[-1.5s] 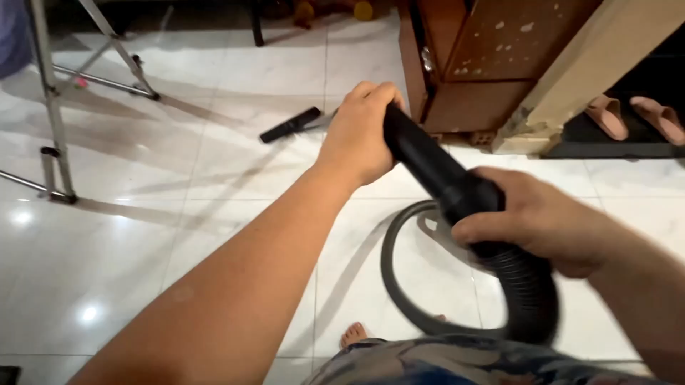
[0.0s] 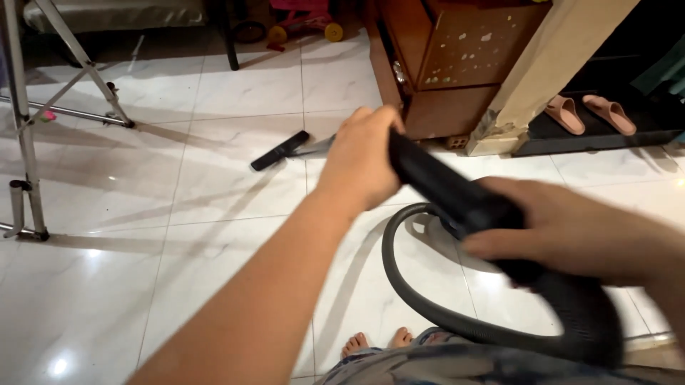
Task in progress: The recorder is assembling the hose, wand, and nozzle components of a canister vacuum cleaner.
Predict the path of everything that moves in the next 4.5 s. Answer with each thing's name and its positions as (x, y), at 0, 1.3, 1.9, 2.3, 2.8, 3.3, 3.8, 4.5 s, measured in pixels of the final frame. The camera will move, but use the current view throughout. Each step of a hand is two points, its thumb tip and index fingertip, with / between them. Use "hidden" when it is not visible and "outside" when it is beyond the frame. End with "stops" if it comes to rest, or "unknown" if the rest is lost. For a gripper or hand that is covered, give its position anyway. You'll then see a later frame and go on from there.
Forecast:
black vacuum hose with wand and floor nozzle: (439, 184) (393, 187) (358, 172) (425, 129) (413, 127) (464, 42) (431, 24) (402, 11)
left hand: (402, 160)/(397, 131) (354, 172)/(346, 135) (322, 168)/(316, 122) (374, 132)/(357, 81) (385, 130)/(378, 82) (417, 53)/(404, 5) (391, 20)/outside (361, 12)/outside
right hand: (458, 250)/(467, 222) (439, 280)/(423, 219) (385, 258)/(383, 171) (518, 249)/(474, 127) (442, 234)/(448, 123) (531, 123)/(498, 37) (485, 88)/(468, 26) (426, 65)/(425, 16)

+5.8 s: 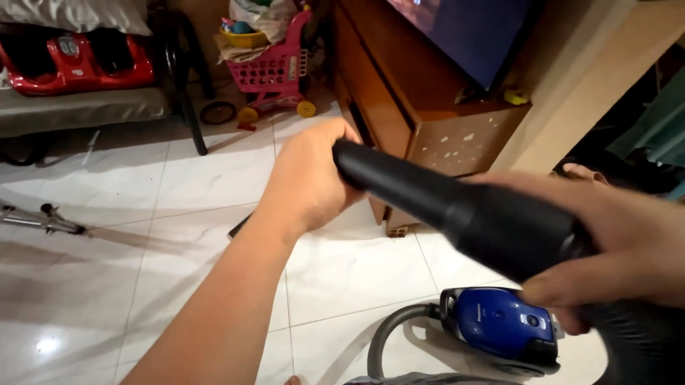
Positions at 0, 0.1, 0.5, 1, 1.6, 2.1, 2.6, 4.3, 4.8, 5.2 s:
black vacuum hose with wand and floor nozzle: (417, 195) (406, 206) (410, 212) (411, 229) (403, 288) (385, 266) (420, 169) (419, 105) (345, 161) (404, 168)
left hand: (366, 187)/(353, 155) (361, 196)/(348, 168) (363, 207)/(352, 178) (363, 219)/(351, 190) (336, 238)/(336, 243) (330, 228)/(324, 220) (333, 172)/(319, 144) (363, 110)/(347, 102) (325, 131)/(319, 122) (348, 126)/(336, 119)
right hand: (526, 297)/(470, 192) (484, 308)/(449, 220) (477, 319)/(459, 242) (469, 340)/(467, 257) outside/(485, 288) outside/(433, 271) (498, 305)/(451, 213) unknown

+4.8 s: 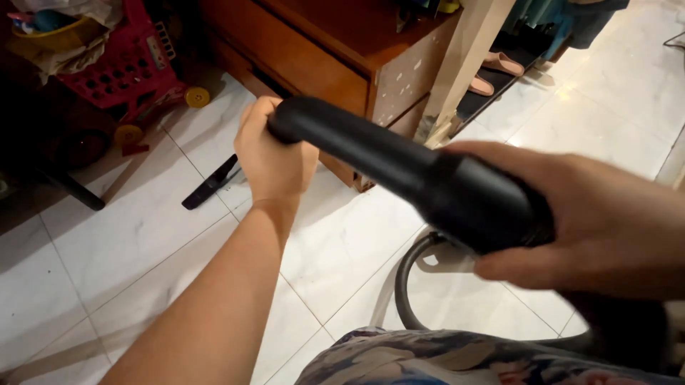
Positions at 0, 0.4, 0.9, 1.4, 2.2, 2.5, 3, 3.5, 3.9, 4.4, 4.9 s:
black vacuum hose with wand and floor nozzle: (375, 153) (476, 126) (412, 208) (506, 226) (396, 176) (416, 181) (336, 141) (333, 110) (300, 99) (326, 76) (315, 116)
left hand: (303, 123)/(291, 116) (353, 104)/(336, 101) (359, 149)/(343, 148) (411, 167)/(401, 158) (336, 151)/(322, 130) (345, 142)/(328, 130) (314, 133)/(315, 99) (317, 101)/(318, 82) (286, 84)/(291, 69) (307, 70)/(309, 42) (288, 110)/(321, 80)

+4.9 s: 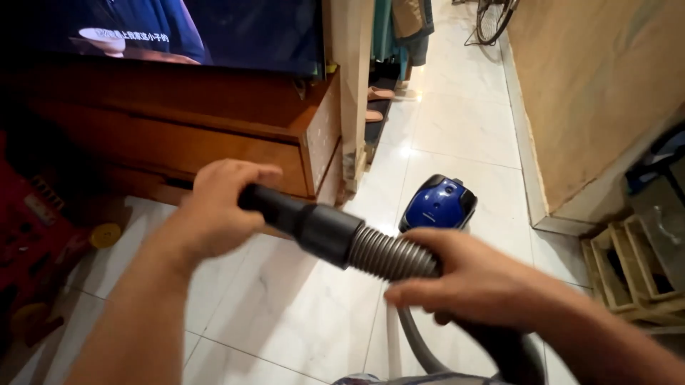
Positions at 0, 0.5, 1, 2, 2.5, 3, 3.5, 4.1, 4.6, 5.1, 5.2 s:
black vacuum hose with wand and floor nozzle: (287, 214) (322, 188) (250, 181) (344, 120) (304, 119) (351, 133) (359, 152) (383, 204) (430, 171) (428, 191) (423, 196)
blue vacuum canister: (439, 209) (439, 209) (439, 209) (439, 209) (403, 221) (406, 221) (415, 224) (422, 231) stops
left hand: (253, 218)/(272, 177) (272, 130)/(279, 144) (190, 112)/(204, 140) (241, 75)/(244, 111) (209, 103)/(220, 139) (266, 115)/(267, 145) (287, 125)/(284, 145) (323, 162)/(321, 178) (387, 211)/(363, 186) (375, 224)/(363, 208) (368, 224)/(358, 211)
right hand: (391, 295)/(395, 268) (469, 263)/(484, 231) (467, 311)/(443, 257) (420, 220)/(396, 243) (340, 206)/(305, 235) (404, 228)/(382, 246) (458, 250)/(451, 259) (466, 242)/(466, 202) (574, 181)/(556, 141) (550, 198)/(525, 158) (536, 201)/(510, 161)

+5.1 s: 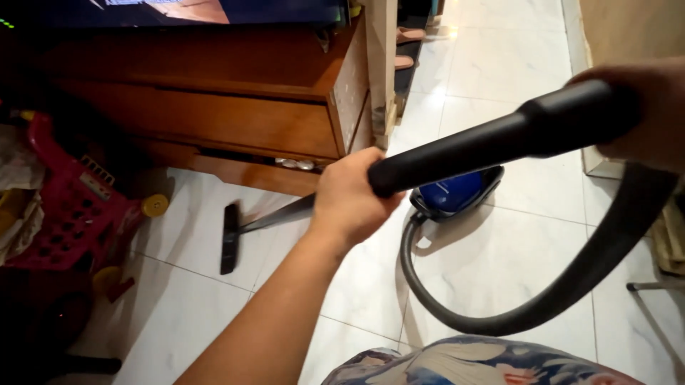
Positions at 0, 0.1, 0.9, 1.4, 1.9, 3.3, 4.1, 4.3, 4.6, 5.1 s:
black vacuum hose with wand and floor nozzle: (466, 150) (460, 157) (557, 105) (499, 116) (479, 112) (431, 107) (400, 117) (436, 92) (384, 96) (366, 102)
left hand: (404, 191)/(390, 174) (396, 192)/(385, 178) (497, 139)/(483, 129) (444, 142)/(434, 132) (420, 142)/(406, 135) (373, 129)/(362, 130) (336, 127)/(327, 134) (380, 109)/(363, 102) (333, 123)/(314, 112) (306, 128)/(297, 123)
right hand: (620, 151)/(591, 103) (601, 156)/(571, 108) outside/(677, 53) (633, 116)/(604, 70) (638, 105)/(616, 48) (611, 107)/(627, 77) (597, 133)/(597, 105) (626, 108)/(640, 82) (572, 110)/(582, 82) (554, 113)/(569, 84)

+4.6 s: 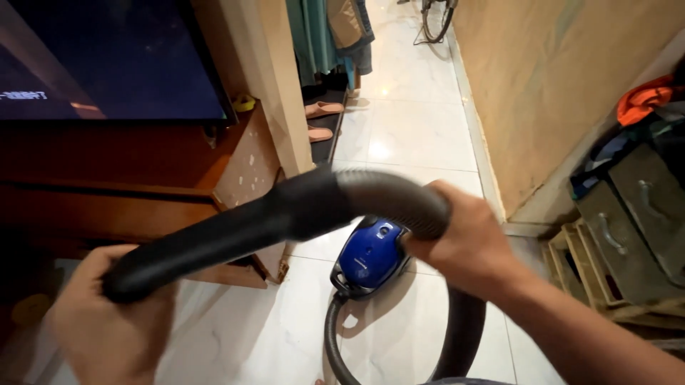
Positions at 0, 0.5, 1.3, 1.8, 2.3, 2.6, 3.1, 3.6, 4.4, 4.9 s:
black vacuum hose with wand and floor nozzle: (214, 241) (189, 252) (188, 280) (240, 218) (162, 280) (221, 217) (274, 208) (270, 213) (317, 216) (369, 210)
left hand: (168, 266)/(142, 258) (136, 275)/(121, 273) (143, 291)/(123, 294) (183, 242)/(161, 242) (112, 293)/(96, 298) (158, 243)/(139, 251) (220, 259)/(198, 258) (214, 254)/(185, 253) (246, 270)/(221, 268) (266, 297)/(244, 286)
right hand: (407, 239)/(415, 209) (386, 247)/(399, 215) (372, 264)/(383, 231) (396, 221)/(418, 199) (347, 266)/(356, 234) (401, 208)/(421, 183) (441, 225)/(466, 204) (435, 221)/(460, 196) (489, 269)/(515, 248) outside/(536, 362)

